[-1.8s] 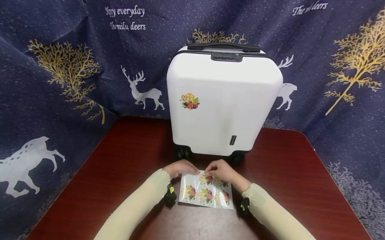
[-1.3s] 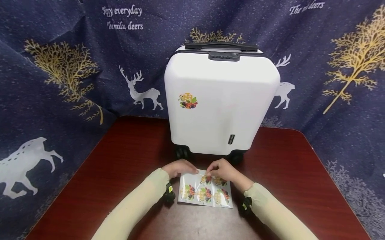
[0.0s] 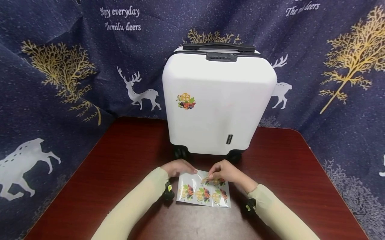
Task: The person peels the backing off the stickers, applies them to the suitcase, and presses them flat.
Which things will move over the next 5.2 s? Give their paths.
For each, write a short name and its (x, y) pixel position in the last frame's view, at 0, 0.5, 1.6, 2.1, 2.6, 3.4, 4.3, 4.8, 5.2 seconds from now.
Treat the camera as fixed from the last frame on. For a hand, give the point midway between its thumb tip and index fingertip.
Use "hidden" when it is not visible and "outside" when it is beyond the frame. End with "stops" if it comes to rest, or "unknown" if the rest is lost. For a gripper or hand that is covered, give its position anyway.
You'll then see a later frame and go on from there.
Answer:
fruit sticker: (207, 181) (209, 177) (209, 155) (209, 142) (209, 131) (214, 113) (215, 104) stops
right hand: (209, 178) (209, 174) (213, 151) (214, 138) (216, 128) (221, 112) (223, 102) stops

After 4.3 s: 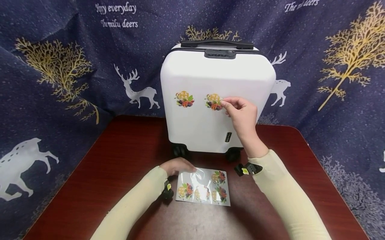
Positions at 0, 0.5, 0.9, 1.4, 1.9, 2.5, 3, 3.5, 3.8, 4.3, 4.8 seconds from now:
right hand: (222, 100) (221, 98) (222, 100) (221, 101) (222, 99) (221, 98) (221, 99) (220, 97) (222, 101) (220, 110) (223, 124)

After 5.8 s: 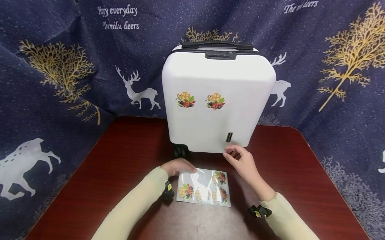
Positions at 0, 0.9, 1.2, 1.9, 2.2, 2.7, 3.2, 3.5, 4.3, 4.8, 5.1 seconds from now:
right hand: (224, 152) (216, 173) stops

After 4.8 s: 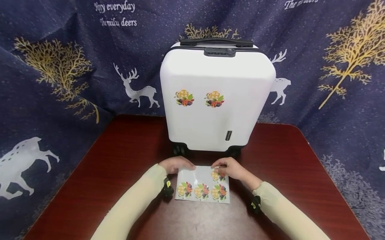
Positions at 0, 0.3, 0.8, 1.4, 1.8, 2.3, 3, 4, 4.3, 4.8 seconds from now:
left hand: (195, 171) (196, 171) (208, 173) (208, 175) (206, 175) (205, 175) (206, 175) (210, 173) stops

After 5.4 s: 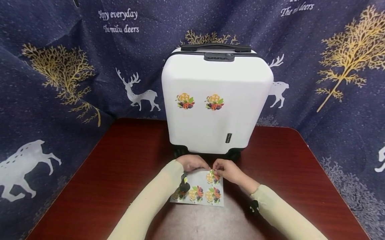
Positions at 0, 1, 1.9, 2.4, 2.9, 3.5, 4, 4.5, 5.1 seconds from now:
fruit sticker: (213, 177) (215, 177) (214, 181) (215, 181) (218, 181) (221, 179) (222, 172) (222, 164) (228, 146)
right hand: (213, 172) (216, 172) (217, 178) (218, 180) (219, 179) (223, 175) (226, 169) (228, 163) (235, 146)

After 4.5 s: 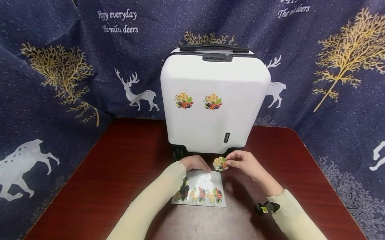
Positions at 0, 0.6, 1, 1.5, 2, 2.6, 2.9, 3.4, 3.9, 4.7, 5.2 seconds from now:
fruit sticker: (221, 163) (227, 146) (232, 131) (237, 118) (242, 108) stops
right hand: (226, 162) (233, 146) (240, 132) (245, 118) (251, 109) (252, 107) (250, 106) (249, 106) (249, 107) (247, 109) (245, 126)

